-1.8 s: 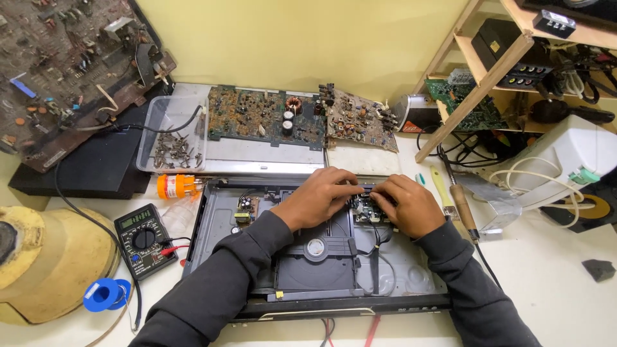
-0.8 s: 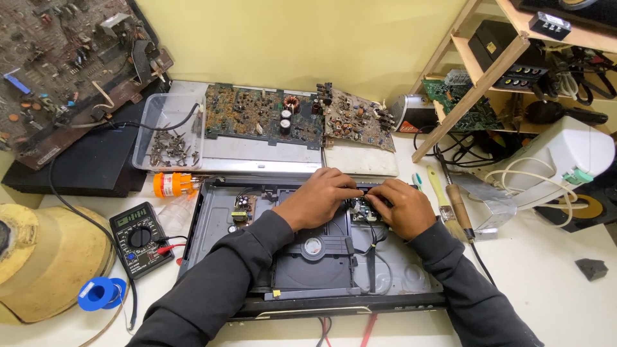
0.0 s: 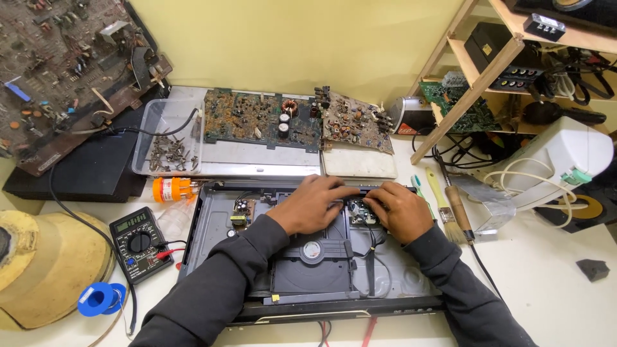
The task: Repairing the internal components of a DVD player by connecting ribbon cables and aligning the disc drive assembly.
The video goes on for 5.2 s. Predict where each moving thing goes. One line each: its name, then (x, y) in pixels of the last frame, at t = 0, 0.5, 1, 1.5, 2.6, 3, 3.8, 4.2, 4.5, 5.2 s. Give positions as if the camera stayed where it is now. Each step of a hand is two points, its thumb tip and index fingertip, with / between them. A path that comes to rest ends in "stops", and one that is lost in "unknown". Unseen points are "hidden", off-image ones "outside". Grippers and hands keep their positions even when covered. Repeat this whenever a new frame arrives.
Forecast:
left hand: (342, 204)/(357, 190) (341, 204)/(361, 193) (335, 203)/(359, 194) (338, 205)/(365, 194) (337, 204)/(361, 199) (336, 206)/(355, 203) stops

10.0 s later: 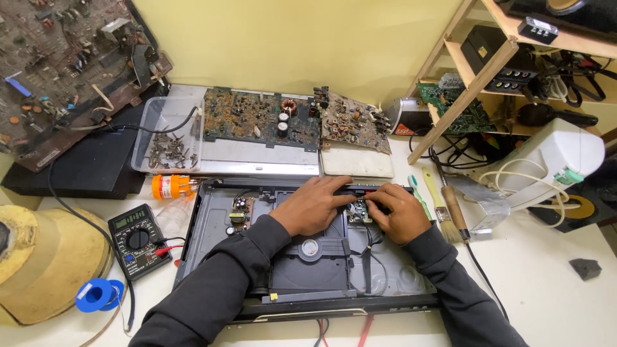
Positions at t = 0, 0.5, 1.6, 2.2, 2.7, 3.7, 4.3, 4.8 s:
left hand: (333, 206)/(356, 198) (335, 207)/(355, 198) (341, 193)/(348, 194) (345, 194)/(352, 180) (351, 186)/(358, 186) (359, 190)/(362, 193) (356, 191)/(363, 196) (354, 197)/(361, 196)
right hand: (368, 201)/(366, 198) (368, 202)/(367, 199) (371, 197)/(363, 181) (365, 191)/(361, 190) (368, 192)/(359, 189) (369, 201)/(369, 199) (370, 204)/(369, 203) (369, 207)/(368, 205)

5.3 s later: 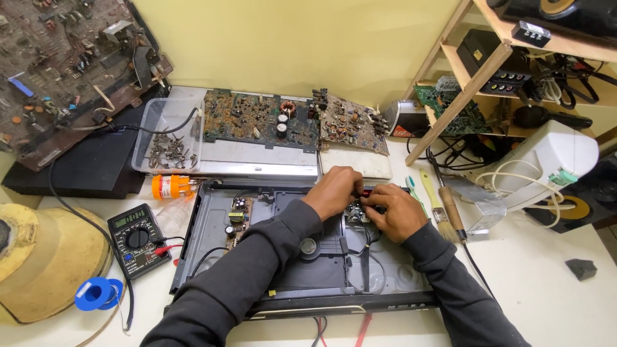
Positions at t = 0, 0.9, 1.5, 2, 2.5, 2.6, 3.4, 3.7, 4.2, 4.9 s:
thin black internal cable: (359, 197) (358, 193) (358, 192) (353, 192) (354, 192) (354, 192) (353, 191) (343, 191) (332, 194) (332, 194)
left hand: (351, 198)/(357, 193) (350, 198)/(352, 190) (349, 194)/(353, 189) (343, 196)/(354, 188) (342, 194)/(356, 186) (342, 194)/(355, 185) (343, 195)/(355, 183) (337, 198)/(345, 179) (308, 217)/(297, 177) (310, 239)/(298, 182)
right hand: (366, 208)/(366, 206) (365, 204)/(365, 201) (366, 205)/(364, 201) (363, 205)/(360, 202) (360, 206)/(359, 204) (359, 206)/(358, 203) (363, 206)/(356, 204) (407, 194)/(393, 184) (391, 230)/(384, 221) (376, 215)/(370, 208)

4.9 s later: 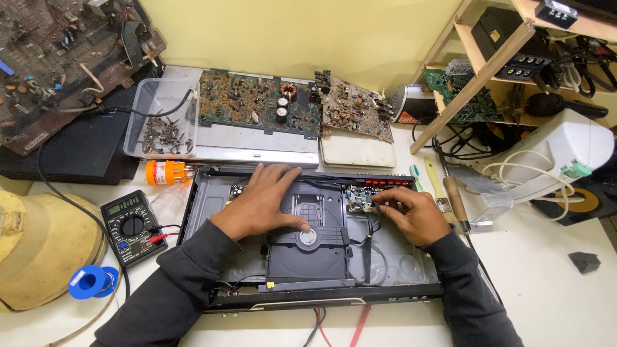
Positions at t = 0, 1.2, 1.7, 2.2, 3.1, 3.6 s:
left hand: (311, 231)/(299, 170) (312, 231)/(300, 171) (311, 231)/(300, 171) (311, 234)/(298, 173) (282, 218)/(268, 160) (210, 193)/(186, 174)
right hand: (380, 206)/(374, 199) (378, 208)/(376, 208) (375, 207)/(376, 208) (427, 171)/(423, 160) (404, 194)/(408, 178) (408, 220)/(418, 219)

